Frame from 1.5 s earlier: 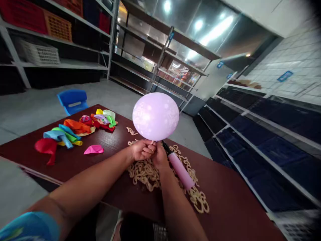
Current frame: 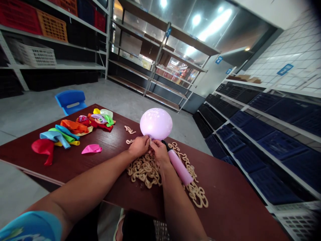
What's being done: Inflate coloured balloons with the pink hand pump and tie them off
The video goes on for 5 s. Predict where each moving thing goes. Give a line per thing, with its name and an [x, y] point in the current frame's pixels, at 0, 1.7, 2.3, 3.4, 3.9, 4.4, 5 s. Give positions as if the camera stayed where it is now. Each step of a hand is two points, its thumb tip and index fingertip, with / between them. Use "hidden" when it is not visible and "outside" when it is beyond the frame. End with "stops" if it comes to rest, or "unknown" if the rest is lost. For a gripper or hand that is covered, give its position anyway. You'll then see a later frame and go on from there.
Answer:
lilac patterned balloon: [156, 124] [154, 123] [149, 125] [164, 113] [165, 128] hidden hidden
pink balloon: [92, 149] [92, 149] [92, 149] [92, 149] [94, 149] [95, 149] [143, 142]
beige tie string: [150, 141] [152, 141] [157, 144] [158, 127] hidden hidden hidden
left hand: [149, 140]/[149, 143] [152, 140]/[149, 146] [159, 149]/[155, 153] [161, 125]/[159, 128] [136, 129]/[136, 129] [97, 148]/[98, 145] [145, 138]/[145, 139]
right hand: [150, 141]/[151, 145] [155, 140]/[154, 141] [162, 140]/[161, 142] [152, 144]/[151, 143] [152, 144]/[151, 143] [151, 144]/[150, 144] [149, 143]/[146, 139]

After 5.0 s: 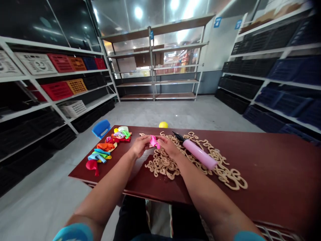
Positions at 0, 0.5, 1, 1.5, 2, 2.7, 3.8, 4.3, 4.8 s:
pink balloon: [154, 142] [165, 134] [170, 133] [149, 139] [142, 135] [143, 135] [129, 134] [130, 128] [126, 124]
pink hand pump: [197, 152] [197, 152] [197, 152] [197, 152] [188, 146] [171, 150] [158, 140] [161, 136] [167, 134]
left hand: [152, 138]/[154, 139] [154, 133]/[155, 135] [156, 133]/[165, 142] [153, 133]/[157, 134] [145, 132]/[146, 129] [145, 131]/[147, 129] [131, 130]/[133, 138] [139, 120]/[139, 119] [131, 112]/[137, 121]
right hand: [157, 141]/[155, 138] [165, 134]/[165, 134] [170, 134]/[169, 129] [155, 142]/[151, 138] [188, 154]/[194, 147] [173, 156]/[175, 146] [167, 146]/[169, 138] [169, 142]/[171, 136] [173, 140]/[175, 135]

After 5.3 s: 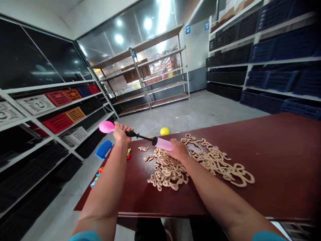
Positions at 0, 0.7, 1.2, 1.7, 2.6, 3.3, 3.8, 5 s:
pink balloon: [106, 127] [99, 122] [115, 126] [101, 119] [97, 121] [121, 123] [84, 112] [103, 119]
left hand: [116, 121]/[121, 129] [115, 117]/[117, 127] [130, 123]/[133, 131] [122, 128]/[119, 126] [120, 128]/[116, 129] [138, 132]/[135, 135] [111, 123]/[108, 124] [129, 129]/[125, 131]

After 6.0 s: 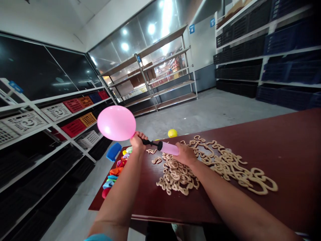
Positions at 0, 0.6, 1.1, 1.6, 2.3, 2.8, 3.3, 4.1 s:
pink balloon: [116, 123] [89, 120] [126, 122] [88, 119] [116, 124] [95, 120] [111, 131] [123, 126]
left hand: [141, 132]/[138, 135] [121, 129]/[118, 131] [147, 135]/[145, 138] [122, 129]/[118, 131] [141, 135]/[139, 137] [127, 132]/[123, 134] [140, 137]/[137, 138] [145, 139]/[143, 141]

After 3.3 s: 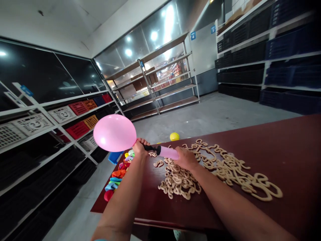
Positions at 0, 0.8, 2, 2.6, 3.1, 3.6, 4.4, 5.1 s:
pink balloon: [115, 133] [126, 129] [127, 150] [144, 139] [156, 137] [171, 134] [172, 130] [120, 154]
pink hand pump: [167, 153] [169, 153] [188, 157] [209, 162] [200, 163] stops
left hand: [143, 140]/[139, 141] [148, 142]/[145, 144] [153, 149]/[151, 151] [158, 157]/[156, 158] unknown
right hand: [176, 157]/[177, 152] [176, 158]/[177, 152] [167, 163]/[163, 150] [186, 151]/[186, 149] unknown

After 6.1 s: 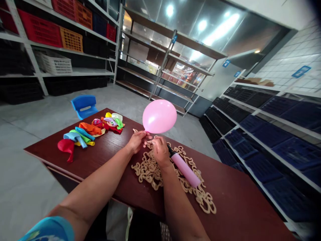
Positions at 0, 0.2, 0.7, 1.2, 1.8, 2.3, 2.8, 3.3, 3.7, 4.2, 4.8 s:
pink balloon: [160, 116] [164, 119] [159, 127] [166, 130] [159, 116] [174, 127] [172, 125] [155, 122] [153, 124] [156, 127] [157, 126]
beige tie string: [150, 141] [152, 140] [153, 142] [143, 130] [154, 141] [153, 141] [152, 143] [148, 141] [151, 141] stops
left hand: [147, 132]/[149, 135] [151, 136]/[152, 139] [150, 137]/[150, 142] [148, 135]/[146, 138] [153, 141]/[147, 142] [154, 142]/[148, 143] [152, 140]/[147, 142] [147, 138]/[146, 142] [149, 140]/[149, 143] [151, 145]/[150, 146] [150, 140]/[150, 145]
right hand: [155, 143]/[151, 142] [154, 144]/[150, 143] [154, 144]/[157, 144] [154, 126]/[150, 121] [154, 140]/[152, 136] unknown

